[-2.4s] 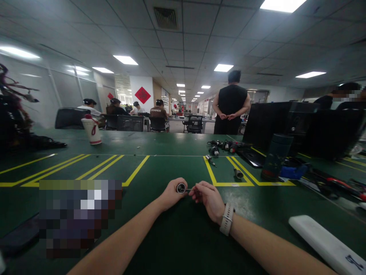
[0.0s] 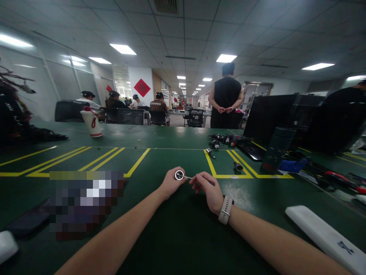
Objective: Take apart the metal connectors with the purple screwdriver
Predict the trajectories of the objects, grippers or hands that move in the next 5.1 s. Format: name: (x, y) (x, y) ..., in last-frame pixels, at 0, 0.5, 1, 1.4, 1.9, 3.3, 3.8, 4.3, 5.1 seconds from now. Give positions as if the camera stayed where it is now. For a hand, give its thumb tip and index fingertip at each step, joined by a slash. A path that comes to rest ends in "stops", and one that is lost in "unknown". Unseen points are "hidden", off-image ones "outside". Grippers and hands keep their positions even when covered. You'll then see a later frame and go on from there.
purple screwdriver: (201, 180) (202, 180) (199, 183) (199, 187) (198, 187) (197, 188) (199, 184) (197, 182) (226, 160)
round metal connector: (179, 175) (177, 174) (177, 174) (177, 173) (175, 172) (176, 174) (175, 173) (187, 184) (220, 167)
left hand: (189, 179)/(186, 178) (187, 177)/(184, 176) (186, 177)/(183, 176) (186, 176)/(183, 176) (185, 175)/(182, 174) (188, 176)/(183, 177) (187, 174)/(182, 175) (192, 193)/(196, 182) (197, 195)/(200, 176)
right hand: (197, 175)/(194, 181) (199, 174)/(195, 181) (194, 179)/(189, 183) (191, 183)/(187, 186) (190, 185)/(186, 187) (189, 185)/(185, 187) (192, 181)/(188, 185) (190, 189)/(189, 181) (224, 170)/(221, 166)

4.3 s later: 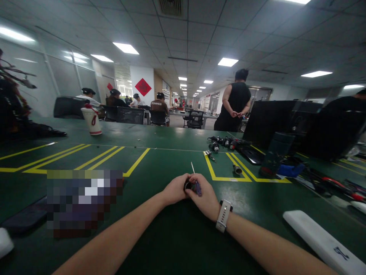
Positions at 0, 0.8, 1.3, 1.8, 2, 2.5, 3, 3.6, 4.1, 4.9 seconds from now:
purple screwdriver: (197, 184) (226, 163) (215, 158) (204, 169) (199, 175) (184, 191) (188, 185) (198, 187) (198, 185) (201, 190)
round metal connector: (188, 186) (221, 170) (222, 169) stops
round metal connector: (210, 155) (210, 155) (210, 155) (206, 153) (201, 155) (175, 172) (167, 173) (173, 182) (173, 183) (176, 184)
left hand: (192, 195)/(196, 184) (197, 197)/(200, 177) (199, 194)/(200, 182) (198, 192)/(200, 183) (196, 187)/(197, 180) (185, 171)/(182, 177) (179, 179)/(174, 175) (183, 188)/(180, 186) (184, 190)/(179, 191) (185, 192)/(180, 193)
right hand: (190, 190)/(190, 183) (224, 172)/(221, 169) (211, 163)/(211, 162) (207, 159)/(208, 156) (203, 163)/(204, 160) (184, 192)/(179, 191) (182, 182)/(178, 184) (188, 185)/(189, 184) (188, 183)/(188, 183) (190, 189)/(187, 190)

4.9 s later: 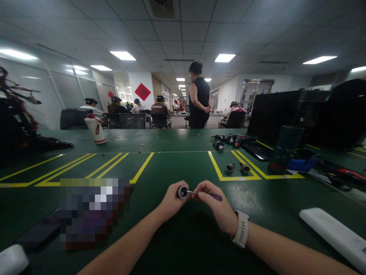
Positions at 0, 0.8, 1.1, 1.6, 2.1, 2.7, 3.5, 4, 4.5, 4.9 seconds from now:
purple screwdriver: (210, 195) (209, 200) (207, 201) (213, 207) (212, 206) (209, 202) (205, 201) (207, 200) (210, 202) (214, 214)
right hand: (197, 194)/(195, 195) (206, 198)/(201, 202) (204, 201)/(199, 203) (202, 204)/(197, 206) (202, 203)/(197, 206) (203, 201)/(201, 204) (205, 200)/(201, 202) (204, 199)/(200, 201) (204, 200)/(200, 203) (202, 207)/(199, 214)

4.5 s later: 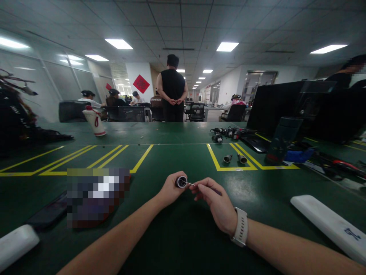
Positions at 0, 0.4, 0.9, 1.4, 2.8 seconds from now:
purple screwdriver: (205, 187) (208, 197) (202, 203) (207, 199) (201, 187)
right hand: (200, 185)/(196, 188) (197, 192)/(194, 197) (194, 201)/(189, 200) (199, 195)/(194, 198) (199, 186)/(197, 189)

